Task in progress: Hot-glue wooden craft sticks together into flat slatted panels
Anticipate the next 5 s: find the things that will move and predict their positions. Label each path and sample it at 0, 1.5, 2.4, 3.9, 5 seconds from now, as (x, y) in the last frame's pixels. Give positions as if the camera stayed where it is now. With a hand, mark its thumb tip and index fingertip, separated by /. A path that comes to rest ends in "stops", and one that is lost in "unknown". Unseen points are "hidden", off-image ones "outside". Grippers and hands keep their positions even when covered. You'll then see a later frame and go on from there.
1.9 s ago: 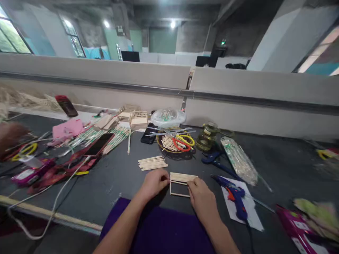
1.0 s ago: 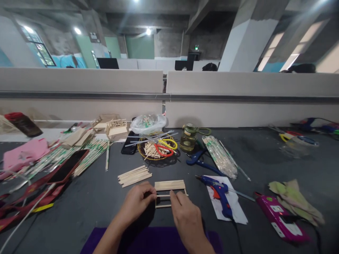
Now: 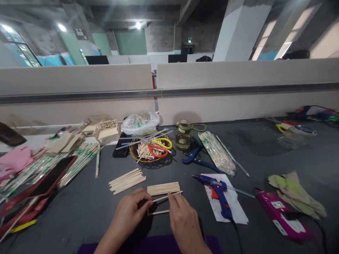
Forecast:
slatted wooden stick panel: (164, 196) (164, 196) (158, 200) (158, 203) (158, 203)
thin wooden craft stick: (166, 197) (160, 197) (159, 197) (159, 197) hidden
left hand: (150, 201)/(151, 207) (142, 200)/(145, 202) (141, 203)/(145, 194) (142, 204)/(142, 207) (139, 205)/(143, 205)
right hand: (176, 207)/(167, 193) (172, 211)/(162, 196) (173, 213)/(161, 198) (178, 202)/(176, 197) (179, 201)/(175, 198)

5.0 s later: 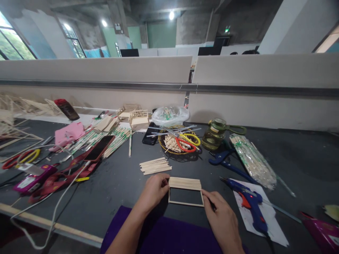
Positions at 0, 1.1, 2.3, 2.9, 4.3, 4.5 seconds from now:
blue hot glue gun: (250, 198) (250, 198) (250, 198) (249, 197) (238, 209) (236, 208)
slatted wooden stick panel: (185, 191) (186, 192) (192, 191) stops
left hand: (166, 188)/(170, 189) (174, 187)/(176, 177) (184, 184)/(184, 188) stops
right hand: (206, 196)/(200, 192) (206, 196)/(201, 192) (271, 221)/(265, 226) (248, 208)/(255, 215) (232, 222)/(228, 217) (231, 221)/(228, 217)

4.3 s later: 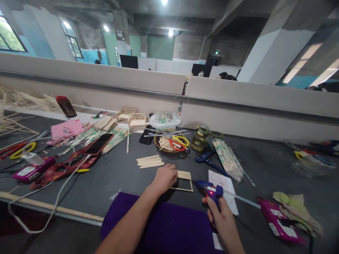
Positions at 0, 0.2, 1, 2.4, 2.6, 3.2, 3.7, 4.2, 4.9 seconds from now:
blue hot glue gun: (213, 190) (212, 190) (212, 190) (213, 190) (212, 189) (209, 189) (185, 186) (181, 184) (180, 182)
slatted wooden stick panel: (182, 181) (181, 180) (182, 181) (182, 180) (182, 180) (178, 180) (176, 177) stops
left hand: (175, 177)/(174, 179) (175, 176)/(175, 179) (175, 176)/(175, 178) (176, 177)/(176, 179) (176, 177)/(176, 178) (161, 167)/(167, 166) (159, 173)/(167, 170) (160, 175)/(164, 175) (161, 177)/(163, 176)
right hand: (208, 198)/(207, 198) (207, 197)/(206, 198) (207, 197)/(207, 197) (207, 197)/(208, 194) (207, 196)/(207, 193) (205, 196)/(203, 193) (180, 195)/(182, 189) (177, 193)/(179, 188) (176, 191)/(178, 185)

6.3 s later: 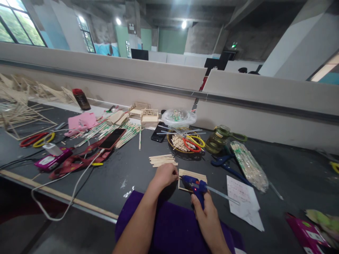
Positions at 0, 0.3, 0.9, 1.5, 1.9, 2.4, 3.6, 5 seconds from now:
blue hot glue gun: (198, 186) (198, 186) (199, 187) (218, 189) (247, 192) (239, 188) (242, 194) (242, 194)
left hand: (176, 178)/(178, 177) (177, 177)/(178, 177) (176, 177)/(179, 170) stops
right hand: (194, 196)/(195, 187) (195, 195)/(195, 189) (196, 196)/(197, 187) (214, 194)/(207, 195) (244, 195)/(241, 199) (239, 195)/(241, 193) (211, 192)/(214, 181) (210, 193)/(213, 180)

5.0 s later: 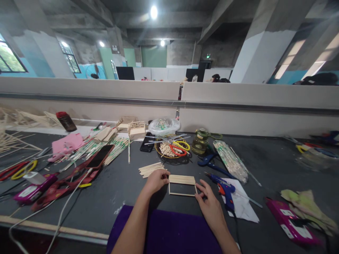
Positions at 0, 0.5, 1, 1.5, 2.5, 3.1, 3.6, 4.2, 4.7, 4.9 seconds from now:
left hand: (168, 182)/(170, 176) (167, 174)/(170, 171) (180, 179)/(182, 176) (181, 184)/(181, 182) (179, 181)/(183, 174) (182, 193)/(188, 193) (184, 193)/(185, 184) (160, 179)/(163, 174) (152, 178)/(153, 173) (150, 177)/(151, 171)
right hand: (198, 194)/(200, 181) (205, 192)/(206, 183) (203, 191)/(203, 181) (203, 191)/(203, 181) (212, 190)/(210, 185) (213, 192)/(207, 189) (195, 178)/(198, 186) (223, 194)/(219, 193) (268, 220)/(263, 212) unknown

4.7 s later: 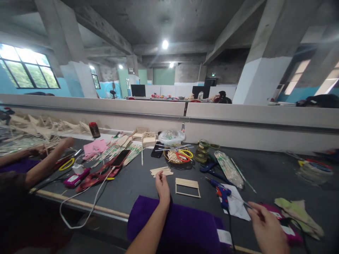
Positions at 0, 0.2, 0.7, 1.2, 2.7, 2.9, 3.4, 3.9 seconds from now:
thin wooden craft stick: hidden hidden hidden (180, 190) (188, 187) stops
left hand: (163, 175)/(163, 172) (161, 175)/(161, 171) (161, 177)/(162, 178) (176, 183)/(178, 185) stops

